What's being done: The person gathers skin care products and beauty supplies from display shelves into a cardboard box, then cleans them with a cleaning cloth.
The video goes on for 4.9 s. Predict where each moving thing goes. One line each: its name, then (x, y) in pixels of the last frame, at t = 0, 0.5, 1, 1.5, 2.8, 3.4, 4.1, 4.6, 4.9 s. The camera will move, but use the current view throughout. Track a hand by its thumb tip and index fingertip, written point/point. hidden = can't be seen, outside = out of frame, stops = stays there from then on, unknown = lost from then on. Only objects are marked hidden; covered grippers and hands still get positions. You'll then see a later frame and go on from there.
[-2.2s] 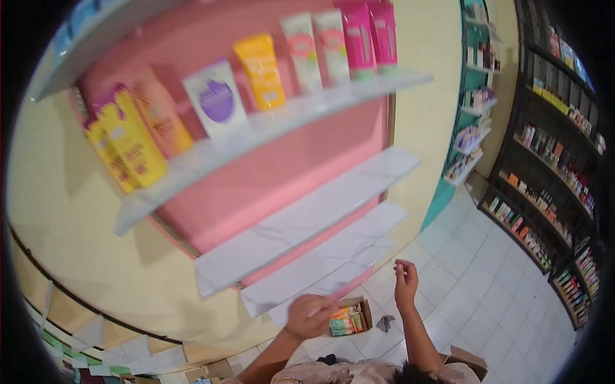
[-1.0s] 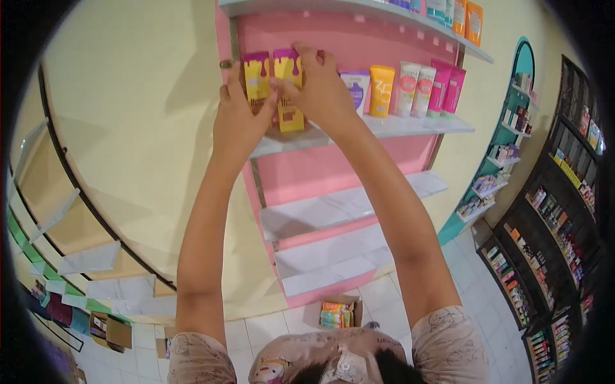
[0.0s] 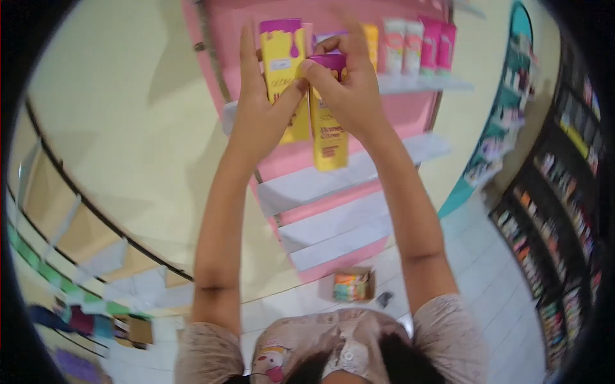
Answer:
yellow and purple carton: (284, 77) (360, 245) (332, 286) (323, 283) (328, 284) (329, 285) (331, 286) (345, 277) (339, 281)
yellow and purple carton: (330, 120) (389, 246) (378, 292) (342, 294) stops
peach pink carton: (307, 40) (366, 207) (340, 260) (330, 279) (345, 290) stops
left hand: (302, 79)/(261, 28) (376, 234)/(360, 205) (335, 274)/(337, 274) (324, 275)/(330, 275) (329, 275)/(328, 274) (330, 275)/(329, 275) stops
right hand: (307, 67)/(326, 23) (393, 204)/(394, 202) (383, 282)/(379, 281) (342, 294)/(343, 293) (348, 288)/(347, 287) (348, 291)/(346, 290) (346, 289)/(346, 286) (345, 282)/(348, 275) (345, 284)/(343, 278)

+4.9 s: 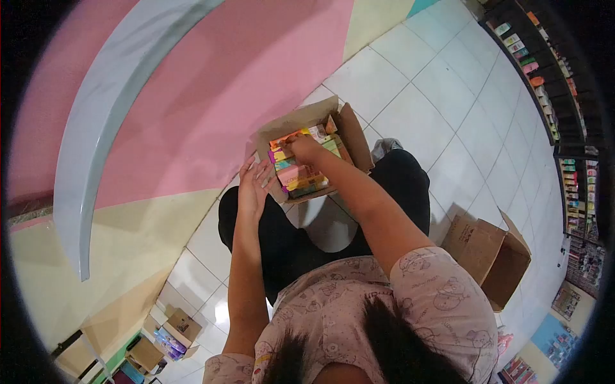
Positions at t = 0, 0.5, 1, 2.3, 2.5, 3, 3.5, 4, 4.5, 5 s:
peach pink carton: (293, 174) (289, 174) (281, 150) (283, 142) (290, 139) stops
left hand: (254, 164)/(254, 157) (252, 163)/(257, 157) (254, 162)/(260, 158) (259, 158)/(266, 156) (262, 156)/(269, 155) (266, 156)/(274, 155) (264, 160)/(271, 158) (260, 162)/(267, 160) (286, 217)/(295, 201) unknown
right hand: (295, 157)/(286, 145) (298, 167)/(297, 164) (296, 155)/(290, 145) (298, 136)/(300, 123) (310, 138)/(317, 133) (315, 179)/(319, 164) (313, 169)/(321, 161) (314, 128)/(319, 125) (476, 29)/(448, 30) unknown

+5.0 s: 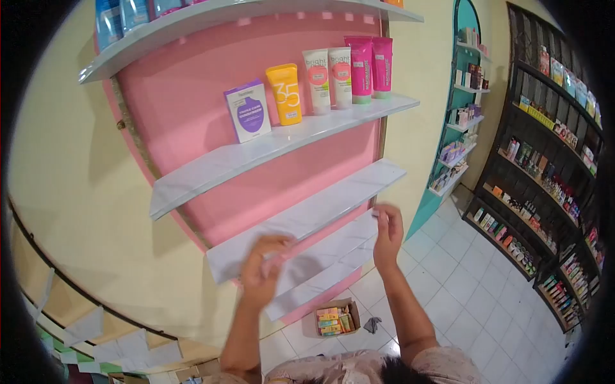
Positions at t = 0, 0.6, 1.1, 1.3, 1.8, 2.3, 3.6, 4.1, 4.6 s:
white and purple sunscreen box: (249, 111) (246, 110) (253, 93) (257, 93) (256, 104) (341, 224) (343, 317) (344, 323) (344, 318)
yellow sunscreen tube: (284, 94) (283, 94) (282, 91) hidden hidden hidden (315, 304) (320, 300) (318, 307)
pair of white and pink tubes: (329, 80) (329, 80) (329, 80) (329, 80) (328, 71) hidden (348, 311) (347, 315) (343, 311)
left hand: (281, 257)/(285, 249) (254, 122)/(220, 88) (241, 95)/(247, 93) (241, 90)/(253, 89) (239, 105)/(253, 100) (339, 230)/(335, 220) (315, 305)/(313, 302) (321, 301)/(318, 299) (319, 309)/(315, 306)
right hand: (382, 214)/(378, 208) (280, 99)/(301, 81) (275, 100)/(284, 89) (270, 98)/(275, 87) (309, 88)/(353, 68) (379, 199)/(377, 188) (346, 314)/(350, 312) (347, 320)/(350, 319) (346, 315)/(348, 311)

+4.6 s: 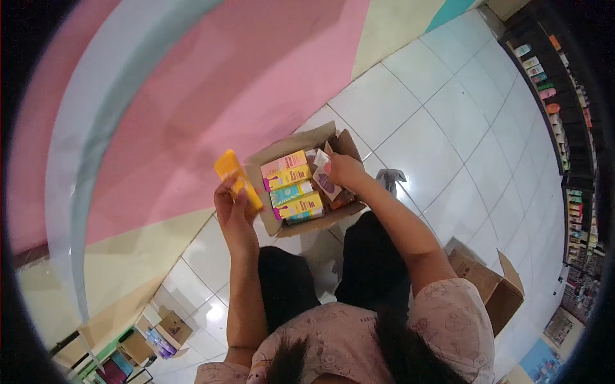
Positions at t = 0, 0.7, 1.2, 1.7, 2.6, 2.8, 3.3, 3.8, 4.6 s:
white and purple sunscreen box: (328, 182) (314, 166) (307, 185) (313, 157) (320, 171) (312, 156) (322, 150) (312, 148) (313, 151)
yellow sunscreen tube: (237, 179) (259, 202) (269, 221) (252, 232) stops
pair of white and pink tubes: (324, 162) (324, 149) (279, 195) (257, 213) (254, 212) stops
left hand: (241, 190)/(230, 176) (265, 207)/(260, 184) (279, 215)/(270, 191) (261, 222)/(254, 199) (258, 219)/(252, 201) (258, 220)/(252, 202) (254, 220)/(250, 203) stops
right hand: (331, 174)/(335, 162) (323, 163)/(331, 154) (266, 191)/(270, 193) (311, 163)/(319, 153) (326, 162)/(326, 148) (324, 152)/(320, 141) (332, 148)/(327, 134) (328, 149)/(320, 136) (332, 148)/(333, 141)

